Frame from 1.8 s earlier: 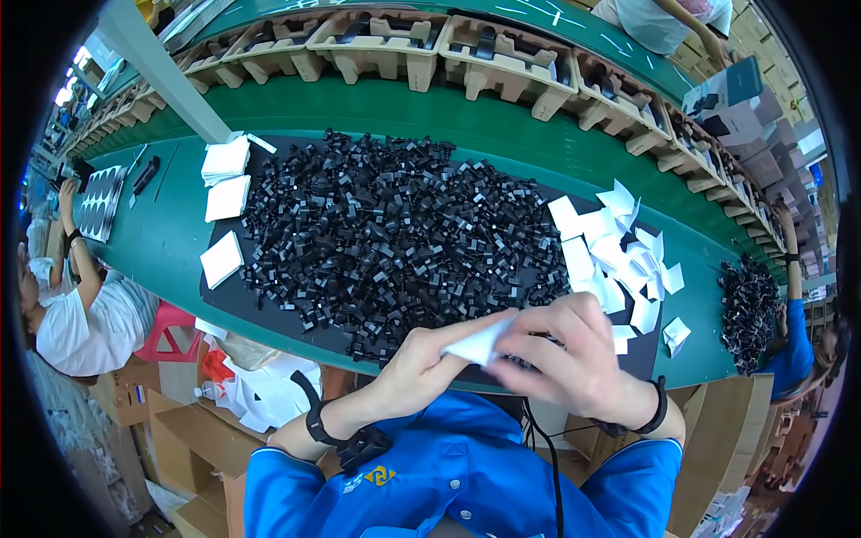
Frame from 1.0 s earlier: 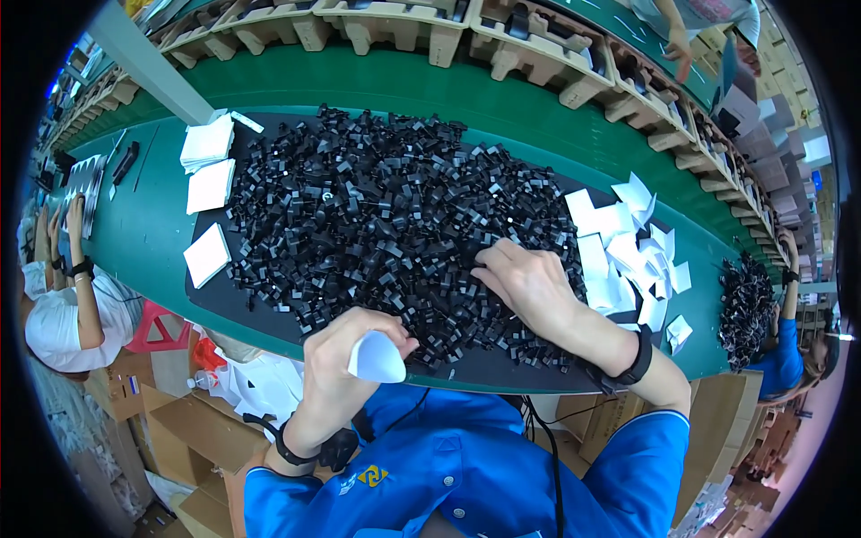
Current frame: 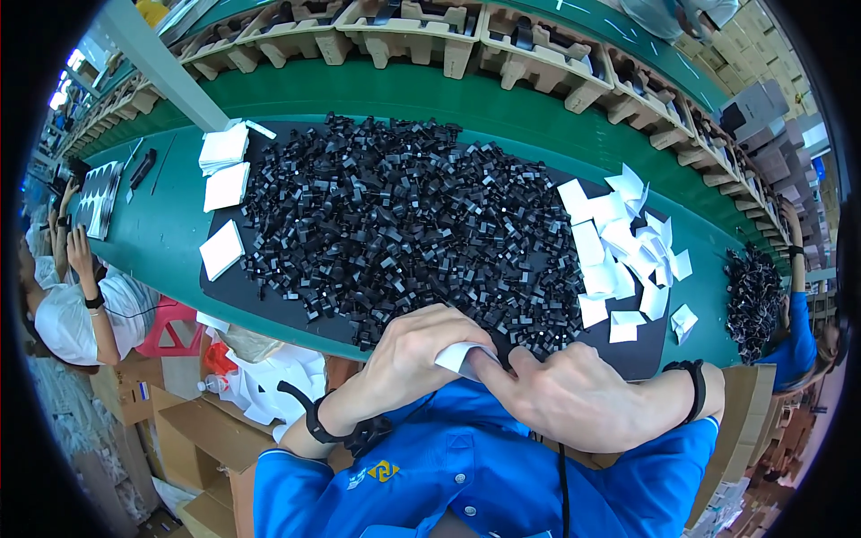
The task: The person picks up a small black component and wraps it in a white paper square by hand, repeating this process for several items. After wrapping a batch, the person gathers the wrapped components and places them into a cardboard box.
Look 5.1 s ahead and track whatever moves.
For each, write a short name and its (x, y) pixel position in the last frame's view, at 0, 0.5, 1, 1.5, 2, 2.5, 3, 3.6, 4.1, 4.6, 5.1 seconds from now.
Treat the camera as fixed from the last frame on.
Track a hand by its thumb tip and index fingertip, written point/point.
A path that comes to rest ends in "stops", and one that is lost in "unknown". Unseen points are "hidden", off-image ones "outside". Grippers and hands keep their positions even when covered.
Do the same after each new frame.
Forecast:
white paper sleeve: (457, 358) (472, 337) (505, 356) (494, 325) (502, 353) (682, 330) hidden hidden hidden hidden hidden
stack of white paper sleeves: (222, 250) (222, 250) (222, 250) (222, 250) (222, 250) (222, 250) (226, 244) (275, 275) (452, 287) (467, 301) (473, 322)
left hand: (476, 361)/(483, 345) (463, 340)/(477, 306) (476, 349)/(499, 335) (482, 325)/(503, 310) (500, 345)/(508, 340) (201, 260)/(186, 234) (226, 272)/(214, 218) (266, 308)/(236, 222) (428, 315)/(440, 238) (495, 321)/(510, 294) (488, 337)/(500, 299)
right hand: (519, 386)/(500, 360) (514, 357)/(502, 330) (521, 365)/(509, 339) (541, 336)/(522, 316) (522, 355)/(533, 343) (683, 295)/(686, 306) (690, 275)/(696, 265) (501, 313)/(491, 266) (494, 312)/(488, 274) (491, 332)/(492, 280) (511, 362)/(509, 326)

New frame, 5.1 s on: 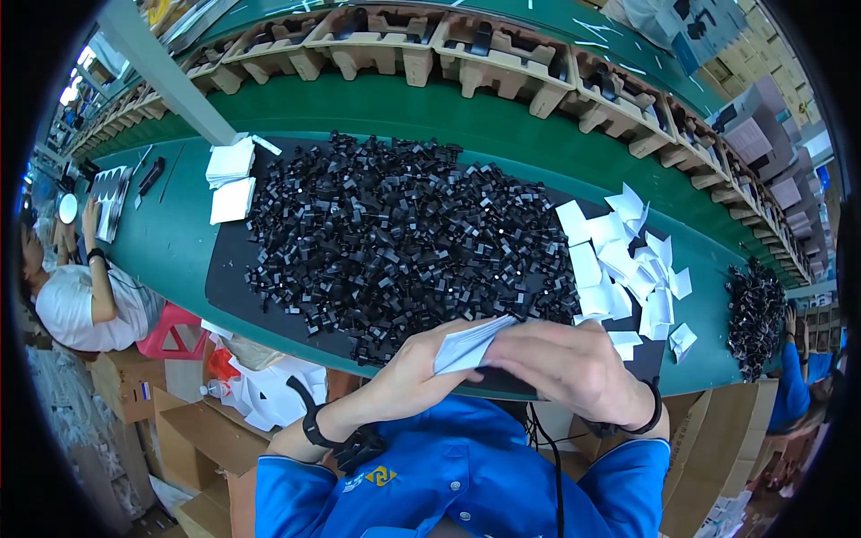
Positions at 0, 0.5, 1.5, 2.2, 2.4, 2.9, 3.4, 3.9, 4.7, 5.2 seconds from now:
stack of white paper sleeves: (468, 346) (460, 400) (431, 354) (435, 342) (402, 339) (431, 331) (440, 329) (428, 342) (325, 316) (414, 291)
white paper sleeve: hidden hidden hidden (481, 349) (475, 338) (485, 372) (494, 357) (505, 354) (616, 102) hidden
left hand: (480, 361)/(495, 325) (478, 419)/(495, 368) (454, 369)/(464, 312) (467, 357)/(457, 271) (453, 357)/(429, 266) (464, 358)/(453, 282) (479, 357)/(474, 294) (446, 348)/(453, 320) (353, 300)/(351, 280) (421, 282)/(438, 261)
right hand: (499, 387)/(497, 352) (493, 433)/(475, 414) (501, 373)/(486, 347) (499, 375)/(497, 356) (492, 367)/(491, 326) (521, 372)/(497, 358) (524, 365)/(515, 334) (536, 324)/(543, 316) (622, 98)/(627, 99) (444, 333)/(417, 238)

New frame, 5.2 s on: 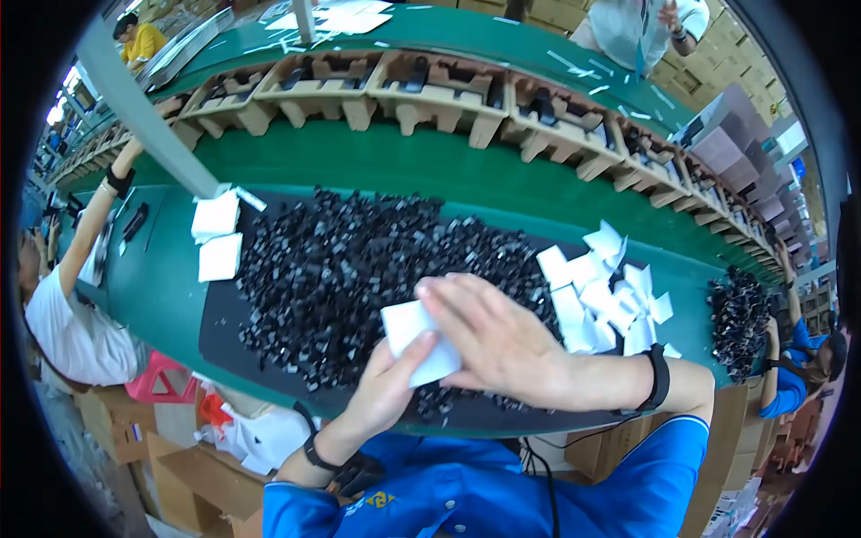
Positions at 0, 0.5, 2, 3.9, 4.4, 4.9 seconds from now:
stack of white paper sleeves: (417, 340) (468, 370) (394, 385) (425, 375) (434, 356) (451, 383)
white paper sleeve: hidden hidden hidden (488, 398) (485, 379) (490, 405)
left hand: (427, 335)/(439, 311) (481, 387)/(495, 360) (429, 410)/(429, 362) (464, 397)/(444, 335) (478, 382)/(460, 324) (473, 393)/(471, 356)
right hand: (453, 381)/(423, 298) (503, 404)/(483, 381) (487, 321)/(472, 307) (512, 390)/(493, 380) (517, 382)/(505, 358) (503, 393)/(512, 379)

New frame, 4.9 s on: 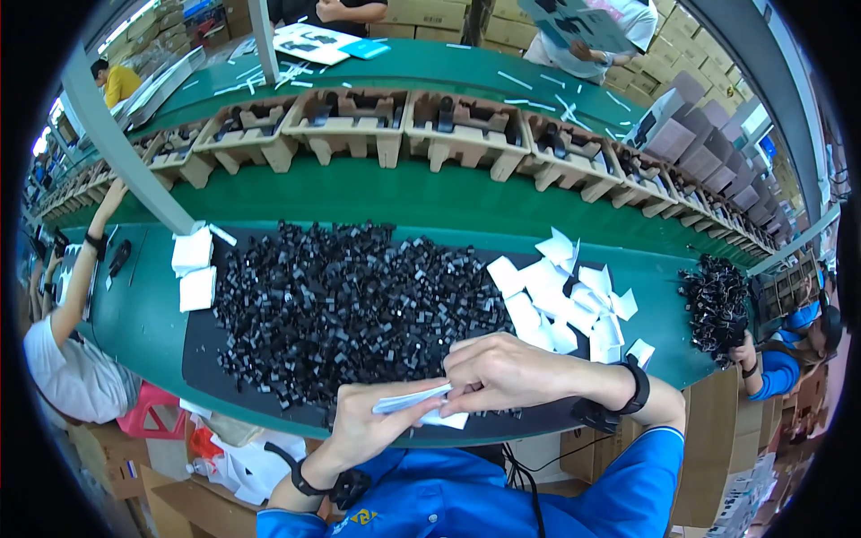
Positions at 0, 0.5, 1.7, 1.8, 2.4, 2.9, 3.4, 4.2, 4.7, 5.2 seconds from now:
stack of white paper sleeves: (408, 398) (282, 366) (396, 371) (412, 388) (365, 398) (347, 395) (385, 401) (413, 399) (409, 408) (412, 401)
white paper sleeve: (447, 417) (520, 134) hidden hidden hidden hidden hidden hidden hidden hidden
small black component: hidden hidden hidden hidden hidden (431, 314) (422, 390) hidden hidden hidden
left hand: (429, 407)/(425, 371) (300, 356)/(303, 347) (408, 387)/(422, 362) (424, 401)/(436, 371) (404, 421)/(399, 382) (384, 414)/(373, 371) (408, 415)/(404, 372) (441, 419)/(435, 361) (423, 415)/(434, 386) (423, 405)/(443, 381)
right hand: (457, 404)/(466, 391) (520, 130)/(531, 128) (429, 396)/(405, 370) (441, 408)/(424, 381) (435, 377)/(422, 359) (454, 332)/(434, 310) (438, 392)/(422, 374) (449, 424)/(441, 408) (452, 424)/(468, 418) (449, 420)/(469, 415)

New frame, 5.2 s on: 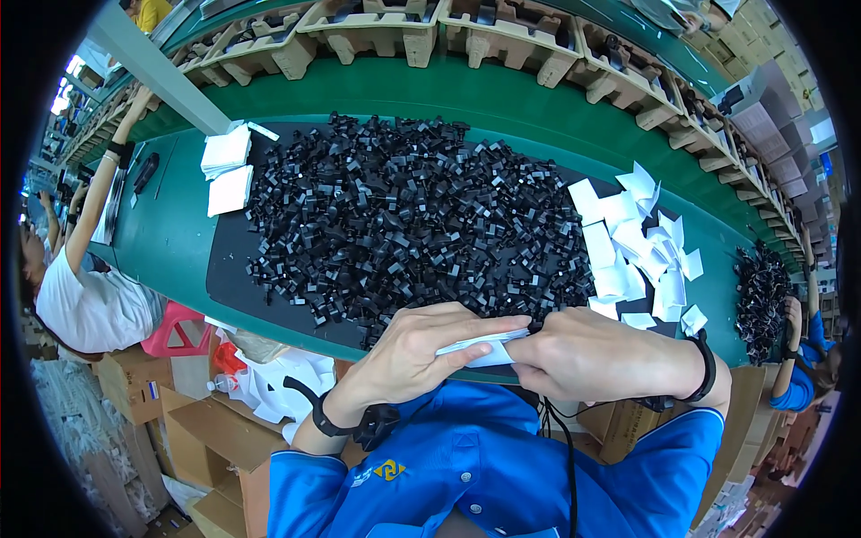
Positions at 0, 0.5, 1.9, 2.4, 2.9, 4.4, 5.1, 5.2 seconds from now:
stack of white paper sleeves: (478, 342) (483, 352) (446, 296) (458, 332) (440, 311) (447, 281) (489, 369) (483, 377)
white paper sleeve: (491, 355) (498, 363) (503, 342) (512, 352) (533, 313) hidden hidden hidden
left hand: (491, 349)/(518, 321) (500, 365)/(522, 330) (469, 324)/(479, 278) (497, 361)/(494, 316) (451, 315)/(453, 292) (468, 292)/(486, 266) (498, 389)/(511, 347) (486, 393)/(500, 356)
right hand: (516, 372)/(539, 368) (524, 375)/(531, 369) (546, 343)/(521, 329) (544, 365)/(532, 333) (566, 267)/(571, 259) (477, 323)/(457, 252) (519, 404)/(507, 391) (514, 393)/(503, 383)

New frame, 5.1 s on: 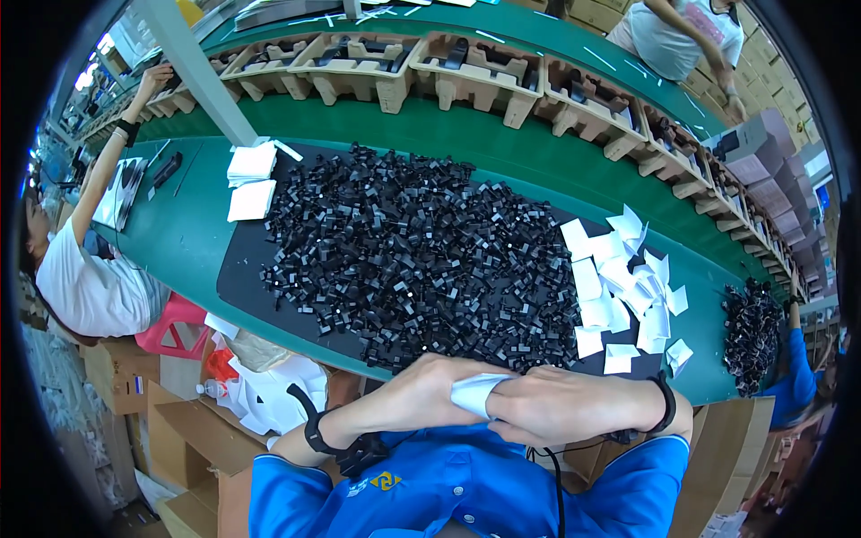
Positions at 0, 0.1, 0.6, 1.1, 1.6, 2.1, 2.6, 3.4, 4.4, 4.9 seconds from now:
stack of white paper sleeves: (478, 393) (471, 400) (393, 340) (415, 343) (442, 369) (444, 341) (427, 342) (442, 321) (319, 277) (353, 274)
white paper sleeve: hidden hidden hidden hidden (448, 384) (484, 337) (486, 350) (478, 342) (576, 102) hidden
left hand: (485, 412)/(500, 374) (473, 416)/(489, 383) (421, 364)/(424, 328) (439, 368)/(446, 327) (461, 394)/(483, 357) (474, 358)/(484, 303) (469, 360)/(443, 269) (477, 352)/(453, 267) (329, 259)/(330, 248) (364, 268)/(380, 257)
right hand: (505, 427)/(494, 415) (500, 416)/(490, 406) (485, 277)/(476, 256) (496, 318)/(481, 297) (509, 406)/(485, 377) (499, 366)/(500, 352) (502, 361)/(492, 329) (510, 348)/(506, 327) (578, 99)/(589, 96) (469, 175)/(464, 135)

